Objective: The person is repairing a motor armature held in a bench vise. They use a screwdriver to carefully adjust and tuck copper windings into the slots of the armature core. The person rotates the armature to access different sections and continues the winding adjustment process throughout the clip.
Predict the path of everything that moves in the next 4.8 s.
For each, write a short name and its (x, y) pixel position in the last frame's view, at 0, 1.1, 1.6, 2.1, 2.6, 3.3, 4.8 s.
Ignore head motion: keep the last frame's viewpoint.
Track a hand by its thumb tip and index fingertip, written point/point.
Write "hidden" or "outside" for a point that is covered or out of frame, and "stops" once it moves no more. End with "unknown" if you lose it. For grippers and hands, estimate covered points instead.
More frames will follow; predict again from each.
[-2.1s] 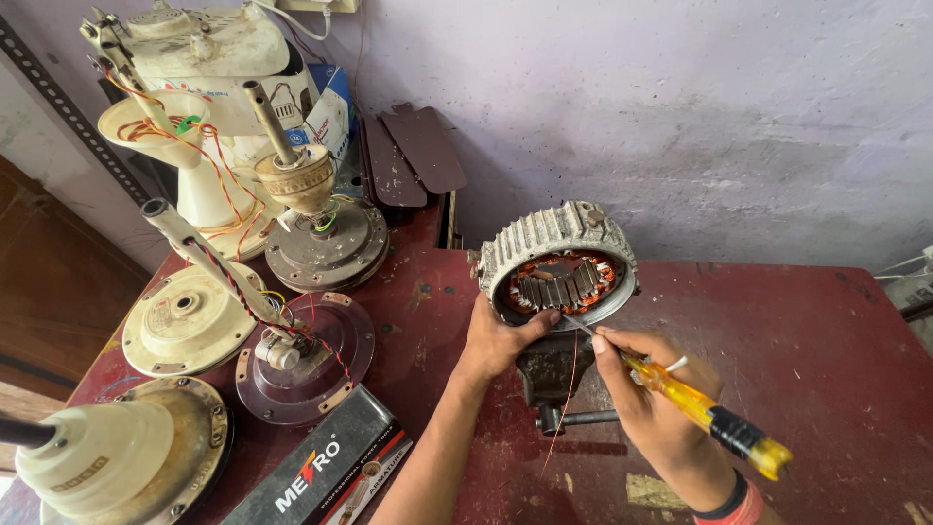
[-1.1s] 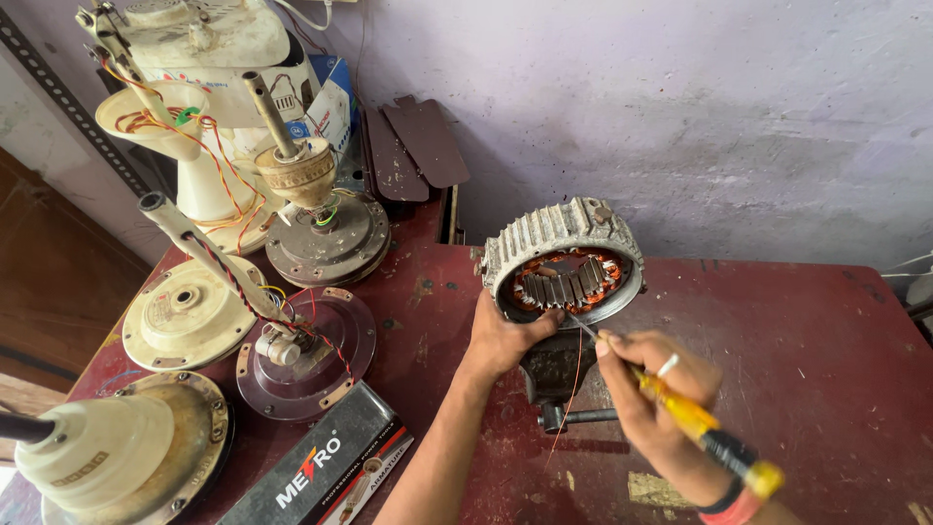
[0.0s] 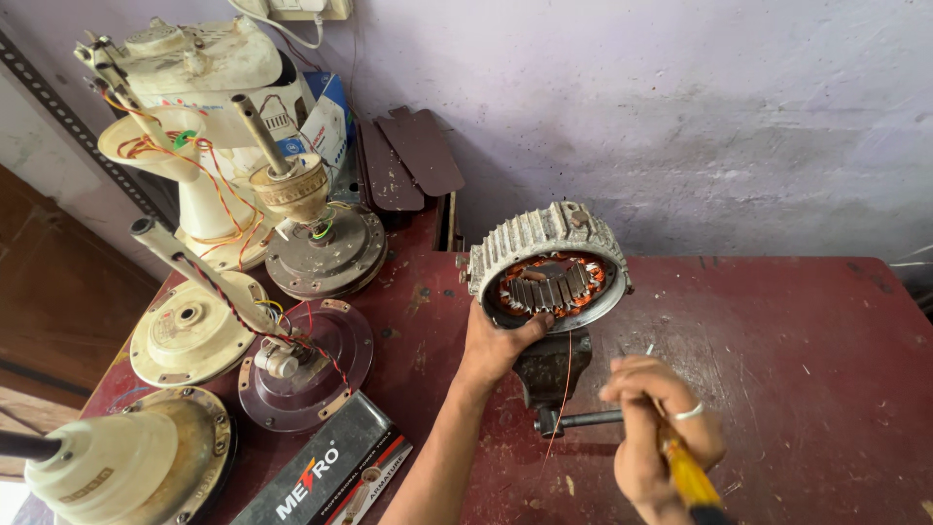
yellow-handled screwdriver: (682, 467) (544, 378) (626, 358) (675, 423) (640, 419) (761, 398) (639, 275)
right hand: (628, 377)/(617, 375) (541, 380)/(575, 308) (594, 361)/(589, 330) (629, 376)/(630, 356) (600, 387)/(602, 372) (706, 342)/(690, 341) (583, 303)/(591, 226)

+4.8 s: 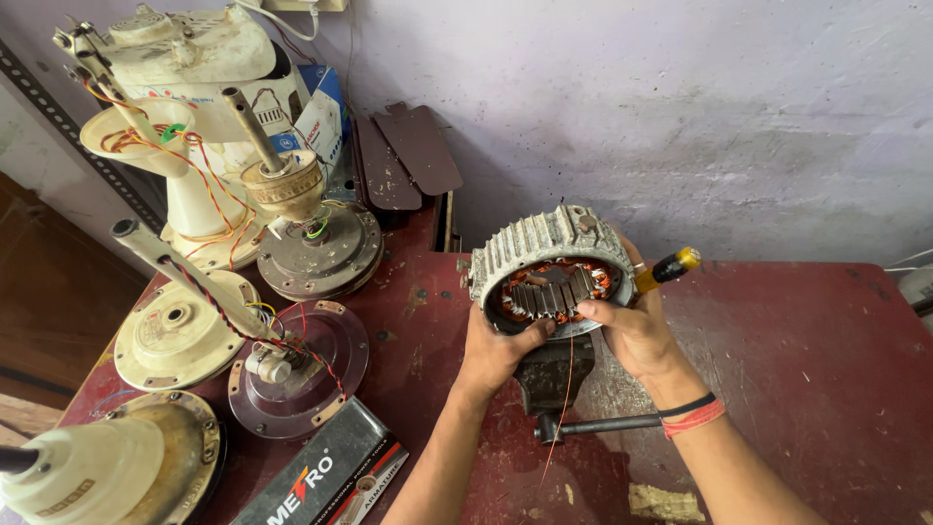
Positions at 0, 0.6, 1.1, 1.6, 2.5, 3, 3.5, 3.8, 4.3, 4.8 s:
yellow-handled screwdriver: (643, 281) (644, 283) (644, 282) (644, 281) (652, 282) (652, 281) (707, 373) (680, 413) (701, 446) (701, 446)
loose copper wire strand: (564, 407) (564, 407) (564, 407) (564, 407) (564, 407) (564, 407) (564, 407) (564, 407) (570, 399) (541, 409)
right hand: (584, 309)/(594, 229) (588, 310)/(580, 261) (577, 309)/(579, 263) (582, 315)/(576, 264) (591, 300)/(585, 253) (599, 311)/(594, 252) (693, 384)/(702, 379) (679, 413)/(688, 401) (577, 354)/(587, 341) outside

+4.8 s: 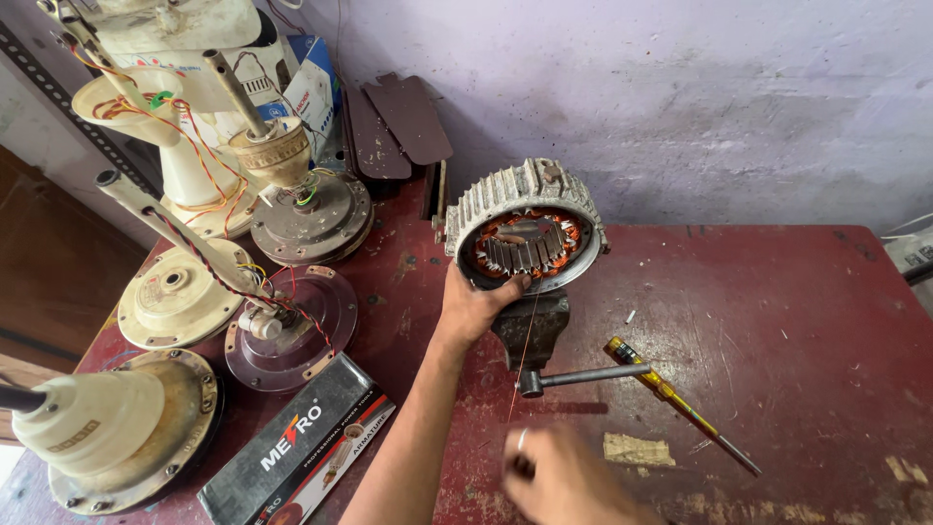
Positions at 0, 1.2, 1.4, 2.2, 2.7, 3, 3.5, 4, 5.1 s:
loose copper wire strand: (520, 366) (507, 379) (503, 379) (510, 335) (492, 381) (491, 382) (528, 354) (534, 378) (541, 351)
right hand: (517, 479)/(512, 478) (467, 493)/(474, 484) (450, 508)/(458, 505) (523, 329)/(525, 328) (465, 462)/(473, 459) (465, 469)/(471, 472) (520, 358)/(518, 363) (545, 269)/(548, 283) (539, 366)/(524, 387)

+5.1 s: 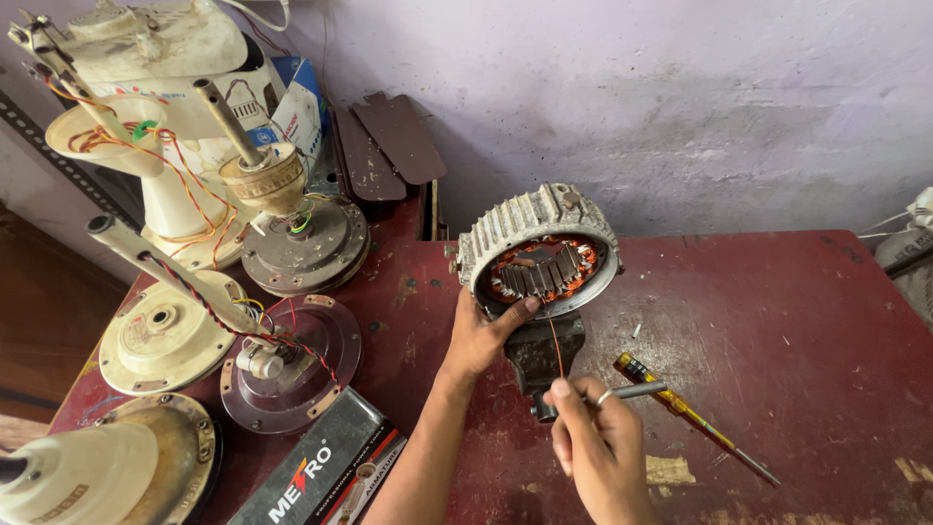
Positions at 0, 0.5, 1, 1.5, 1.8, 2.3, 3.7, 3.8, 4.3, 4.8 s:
loose copper wire strand: (561, 372) (555, 400) (562, 406) (571, 401) (573, 399) (571, 388) (566, 329) (566, 335) (572, 352) (559, 368)
left hand: (538, 302)/(527, 272) (536, 304)/(524, 273) (515, 315)/(501, 265) (511, 323)/(510, 261) (511, 318)/(507, 259) (514, 320)/(507, 257) (538, 327)/(529, 266) (537, 325)/(529, 266) (540, 317)/(530, 267) (537, 307)/(523, 268)
right hand: (564, 389)/(548, 411) (556, 313)/(550, 333) (535, 296)/(537, 321) (538, 292)/(538, 309) (541, 288)/(543, 305) (555, 311)/(550, 307) (563, 338)/(565, 352) (564, 345)/(565, 355) (572, 369)/(575, 377) (556, 401)/(562, 409)

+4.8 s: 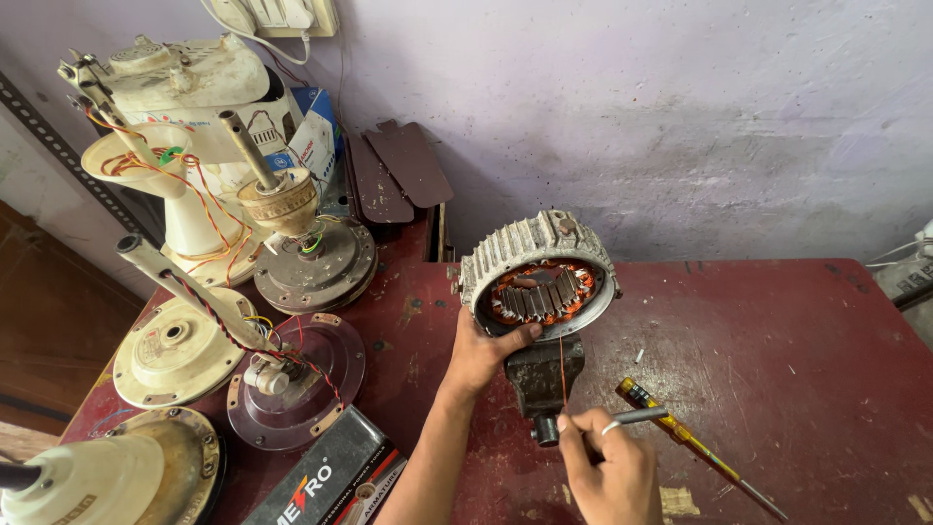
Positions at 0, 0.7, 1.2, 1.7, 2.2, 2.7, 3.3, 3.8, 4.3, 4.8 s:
ribbed motor stator with copper windings: (538, 277) (538, 276) (539, 276) (540, 279) (538, 278) (544, 278) (541, 276) (540, 275) (538, 250) (535, 236)
loose copper wire strand: (564, 392) (565, 392) (565, 392) (565, 392) (563, 361) (569, 376) (555, 378) stops
left hand: (542, 331)/(529, 292) (544, 330)/(530, 289) (543, 329)/(530, 290) (536, 332)/(526, 296) (560, 375)/(530, 369) (560, 412)/(569, 405) (501, 448)/(472, 422) (552, 327)/(533, 289) (536, 298)/(526, 271) (532, 280)/(518, 258)
right hand: (561, 426)/(567, 433) (583, 311)/(621, 227) (551, 321)/(549, 279) (547, 331)/(548, 287) (549, 328)/(549, 288) (552, 329)/(551, 286) (549, 334)/(547, 283) (550, 323)/(558, 282) (546, 303)/(559, 259) (541, 285)/(554, 251)

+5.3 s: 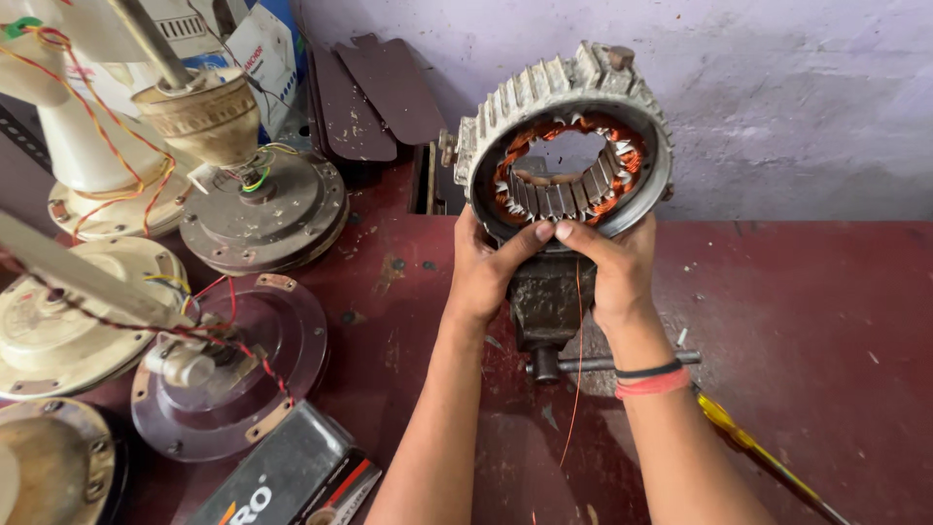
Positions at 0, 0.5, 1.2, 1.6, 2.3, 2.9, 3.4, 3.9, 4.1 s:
left hand: (547, 224)/(528, 191) (549, 232)/(534, 194) (551, 231)/(539, 195) (557, 230)/(542, 190) (560, 236)/(542, 196) stops

